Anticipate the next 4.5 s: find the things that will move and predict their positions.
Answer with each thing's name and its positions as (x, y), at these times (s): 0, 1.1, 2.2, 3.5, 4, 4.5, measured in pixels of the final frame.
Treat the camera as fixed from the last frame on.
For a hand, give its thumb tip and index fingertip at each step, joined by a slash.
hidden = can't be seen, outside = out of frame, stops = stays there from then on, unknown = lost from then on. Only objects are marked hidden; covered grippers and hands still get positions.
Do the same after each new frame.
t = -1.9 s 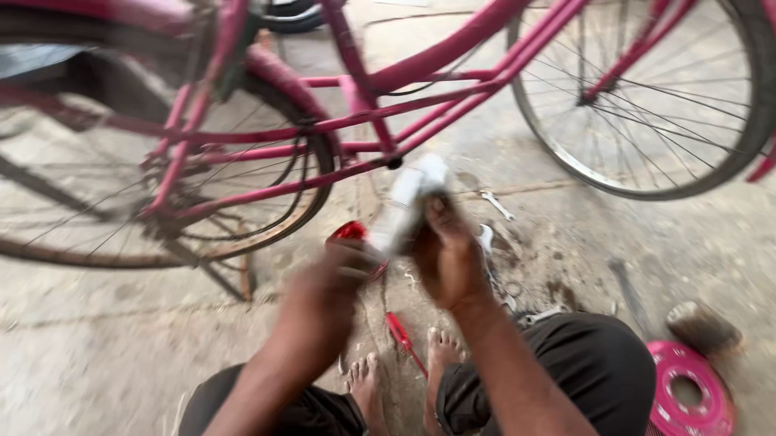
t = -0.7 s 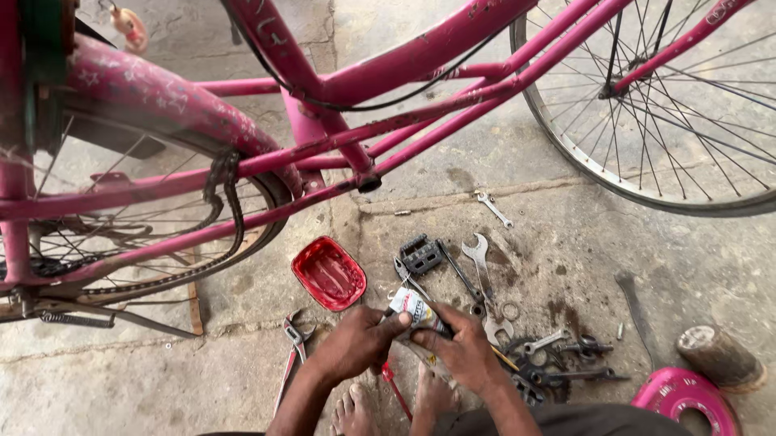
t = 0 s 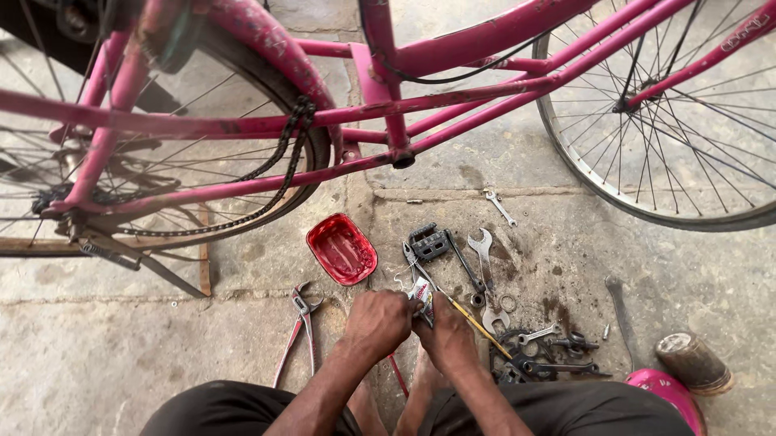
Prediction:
left hand: (420, 308)/(411, 319) (416, 278)/(406, 290) (411, 297)/(397, 302) (414, 291)/(410, 289) (397, 291)/(398, 299) (429, 321)/(414, 305)
right hand: (414, 317)/(432, 308) (420, 308)/(425, 295) (413, 318)/(414, 307) (440, 289)/(429, 282) (408, 312)/(422, 304) (433, 294)/(440, 286)

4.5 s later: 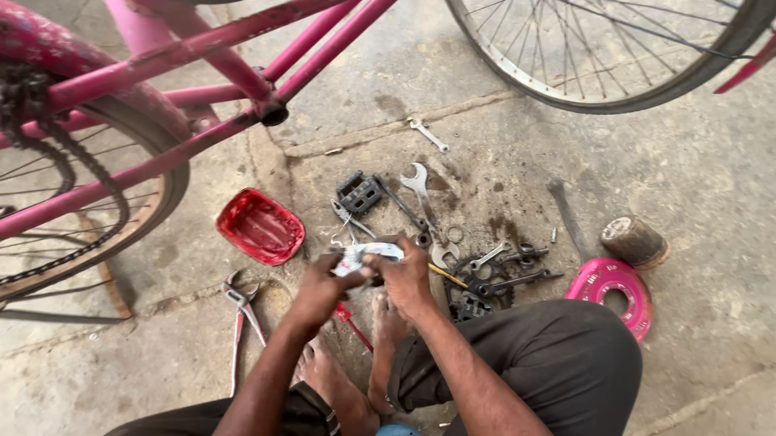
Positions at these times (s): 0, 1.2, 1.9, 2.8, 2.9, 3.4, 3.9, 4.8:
white printed plastic packet: (366, 257) (282, 284) (249, 276) stops
dark metal T-handled threading tool: (525, 256) (525, 256) (524, 252) (314, 190) (307, 181) (292, 149) (291, 137) (292, 139)
left hand: (372, 281)/(356, 266) (375, 278)/(361, 270) (383, 261)/(367, 254) (292, 183)/(304, 182) (291, 178)/(302, 181) (220, 147)/(205, 135) (234, 163)/(216, 146) (234, 170)/(219, 159)
right hand: (367, 255)/(375, 242) (457, 231)/(466, 225) (509, 244)/(502, 250) (343, 178)/(332, 183) (328, 167)/(313, 170) (294, 156)/(304, 148) (304, 142)/(305, 138) (306, 140)/(304, 139)

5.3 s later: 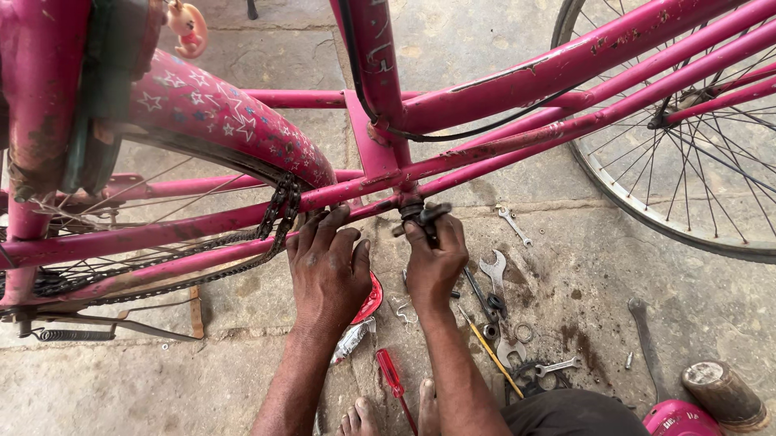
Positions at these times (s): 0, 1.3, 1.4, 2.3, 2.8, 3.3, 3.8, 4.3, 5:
dark metal T-handled threading tool: (418, 218) (411, 221) (412, 221) (411, 218) (409, 217) (406, 219) (404, 211) (407, 239) (357, 262)
left hand: (364, 245)/(356, 236) (363, 247)/(354, 236) (362, 248)/(354, 235) (358, 245)/(351, 235) (360, 242)/(350, 225) (363, 232)/(385, 238) (409, 227)/(397, 223) (425, 248)/(408, 240) (388, 279)/(370, 269)
right hand: (410, 226)/(417, 216) (400, 230)/(451, 220) (397, 225)/(400, 211) (400, 221)/(408, 227) (403, 223)/(399, 223) (444, 201)/(436, 200) (415, 216)/(399, 208) (454, 243)/(443, 233) (356, 279)/(359, 267)

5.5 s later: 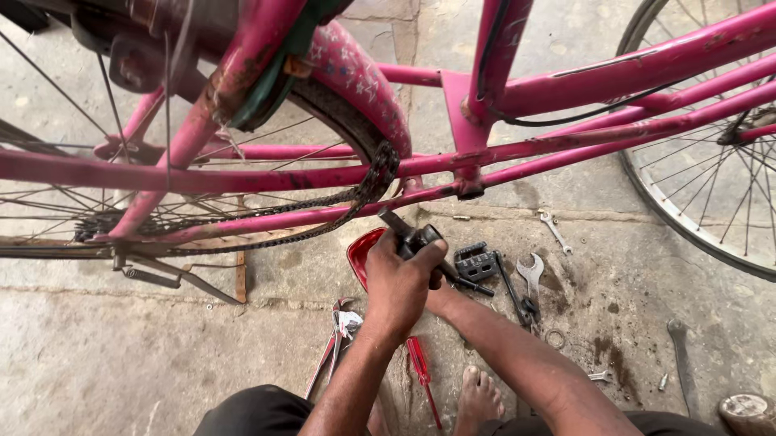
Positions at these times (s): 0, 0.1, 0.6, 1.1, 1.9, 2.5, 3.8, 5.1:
dark metal T-handled threading tool: (420, 245) (418, 241) (414, 230) (416, 228) (412, 227) (406, 228) (439, 244) (471, 214)
left hand: (442, 242)/(430, 248) (439, 241)/(429, 245) (430, 225)/(421, 231) (433, 226)/(426, 233) (426, 223)/(420, 229) (423, 222)/(417, 228) (434, 233)/(437, 245) (437, 224)/(426, 199)
right hand: (381, 270)/(376, 262) (384, 273)/(382, 264) (488, 250)/(477, 215) (496, 231)/(474, 189) (476, 226)/(469, 206) (456, 224)/(466, 188) (440, 270)/(463, 238) (488, 221)/(481, 210)

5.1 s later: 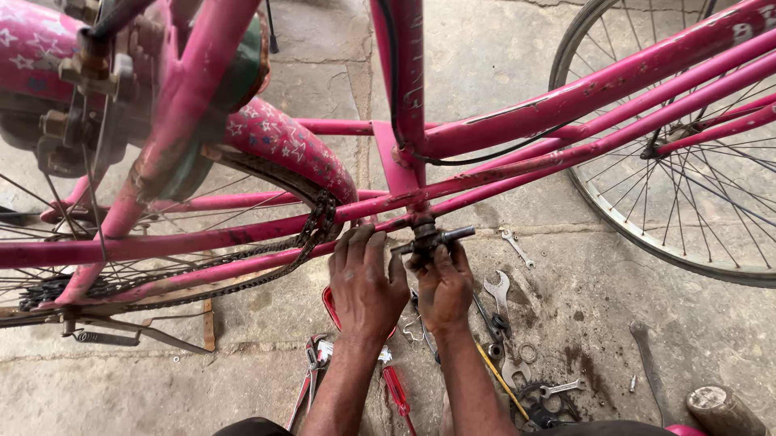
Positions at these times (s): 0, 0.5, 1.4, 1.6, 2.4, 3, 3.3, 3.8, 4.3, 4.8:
left hand: (393, 256)/(380, 233) (402, 264)/(391, 236) (423, 254)/(406, 229) (423, 245)/(418, 226) (397, 252)/(397, 234) (394, 258)/(385, 241) (391, 260)/(381, 243) (389, 257)/(380, 243) (384, 266)/(376, 256) (410, 244)/(395, 232)
right hand: (444, 247)/(438, 237) (444, 243)/(438, 233) (425, 239)/(437, 228) (427, 239)/(444, 229) (449, 257)/(417, 246) (445, 250)/(425, 238) (430, 248)/(423, 236) (442, 249)/(422, 237) (413, 254)/(429, 234) (417, 252)/(442, 228)

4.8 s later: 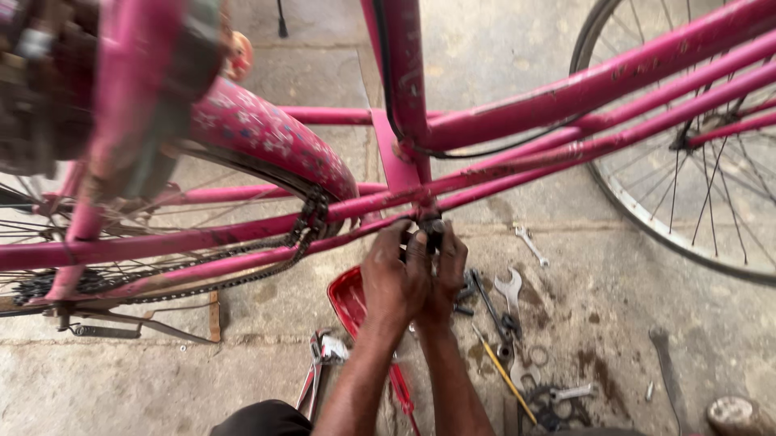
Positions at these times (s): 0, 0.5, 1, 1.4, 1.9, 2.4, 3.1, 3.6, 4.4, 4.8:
left hand: (416, 240)/(401, 226) (391, 241)/(386, 233) (381, 242)/(369, 235) (385, 242)/(375, 236) (417, 245)/(397, 227) (414, 229)/(410, 216) (407, 246)/(400, 230) (406, 245)/(400, 228) (406, 247)/(399, 232) (399, 243)/(394, 240)
right hand: (424, 248)/(451, 222) (442, 231)/(435, 234) (428, 228)/(437, 233) (430, 230)/(441, 232) (416, 236)/(431, 231) (434, 244)/(459, 236) (444, 241)/(431, 232) (441, 242)/(433, 235) (439, 239)/(436, 231) (423, 240)/(437, 227)

